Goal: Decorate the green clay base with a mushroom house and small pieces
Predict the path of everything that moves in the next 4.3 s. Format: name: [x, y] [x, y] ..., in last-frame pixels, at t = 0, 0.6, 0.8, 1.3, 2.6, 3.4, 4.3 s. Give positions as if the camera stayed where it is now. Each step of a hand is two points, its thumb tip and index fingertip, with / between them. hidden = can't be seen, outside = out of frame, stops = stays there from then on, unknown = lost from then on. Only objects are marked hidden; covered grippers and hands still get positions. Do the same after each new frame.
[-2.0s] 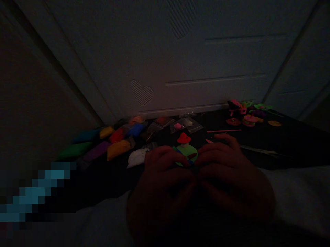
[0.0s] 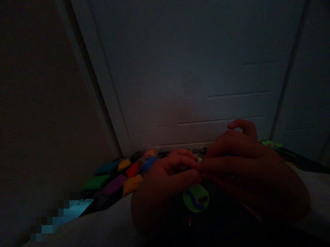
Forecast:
pink plastic clay knife: [249, 209] [249, 209] [249, 209] [249, 209] [249, 209] [249, 209] [221, 233]
left hand: [203, 173]/[203, 174] [194, 161]/[198, 159] [193, 164]/[198, 162] [184, 180]/[188, 182] [185, 201]/[188, 200] [184, 202]/[189, 200] [186, 211]/[190, 208]
right hand: [209, 171]/[202, 172] [213, 168]/[213, 168] [215, 168]/[212, 167] [216, 238]/[210, 240] outside [227, 237]/[218, 235] [255, 228]/[246, 212]

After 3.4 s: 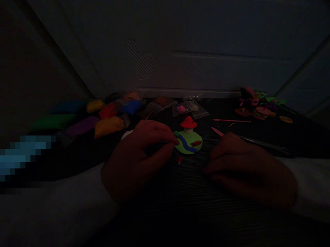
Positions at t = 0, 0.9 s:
pink plastic clay knife: [218, 132] [240, 160]
left hand: [172, 145]/[178, 143] [174, 153]/[179, 150]
right hand: [216, 175]/[206, 173] [251, 169]/[240, 155]

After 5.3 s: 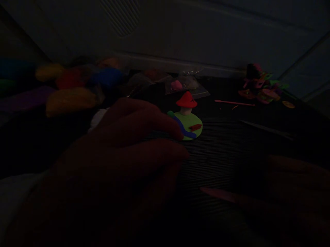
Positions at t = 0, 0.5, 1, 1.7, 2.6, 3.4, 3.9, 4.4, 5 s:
pink plastic clay knife: hidden [234, 194] [237, 164] [242, 123] stops
left hand: [174, 160]/[187, 163] [189, 185]/[203, 186] [193, 182]/[205, 193] unknown

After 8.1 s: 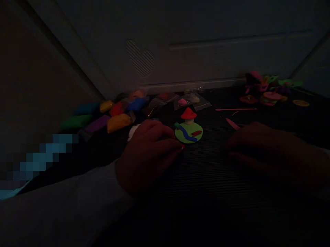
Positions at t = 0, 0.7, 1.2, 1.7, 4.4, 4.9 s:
tiny red and white clay mushroom: [183, 148] [183, 146] [186, 148] [196, 126] hidden [189, 123]
left hand: [179, 149]/[183, 147] [179, 148]/[183, 146] [183, 152]/[184, 146] [190, 130]/[192, 132] [197, 128]/[197, 132] [196, 123]/[196, 127]
right hand: [237, 155]/[226, 149] [237, 153]/[227, 149] [236, 153]/[230, 151] [259, 130]/[241, 130] unknown

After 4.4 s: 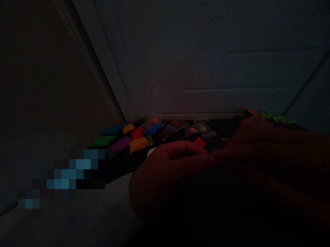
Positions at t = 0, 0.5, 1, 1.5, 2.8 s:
left hand: [213, 159]/[212, 162] [211, 155]/[211, 158] [210, 154]/[209, 155] [210, 155]/[207, 156] [214, 160]/[212, 159]

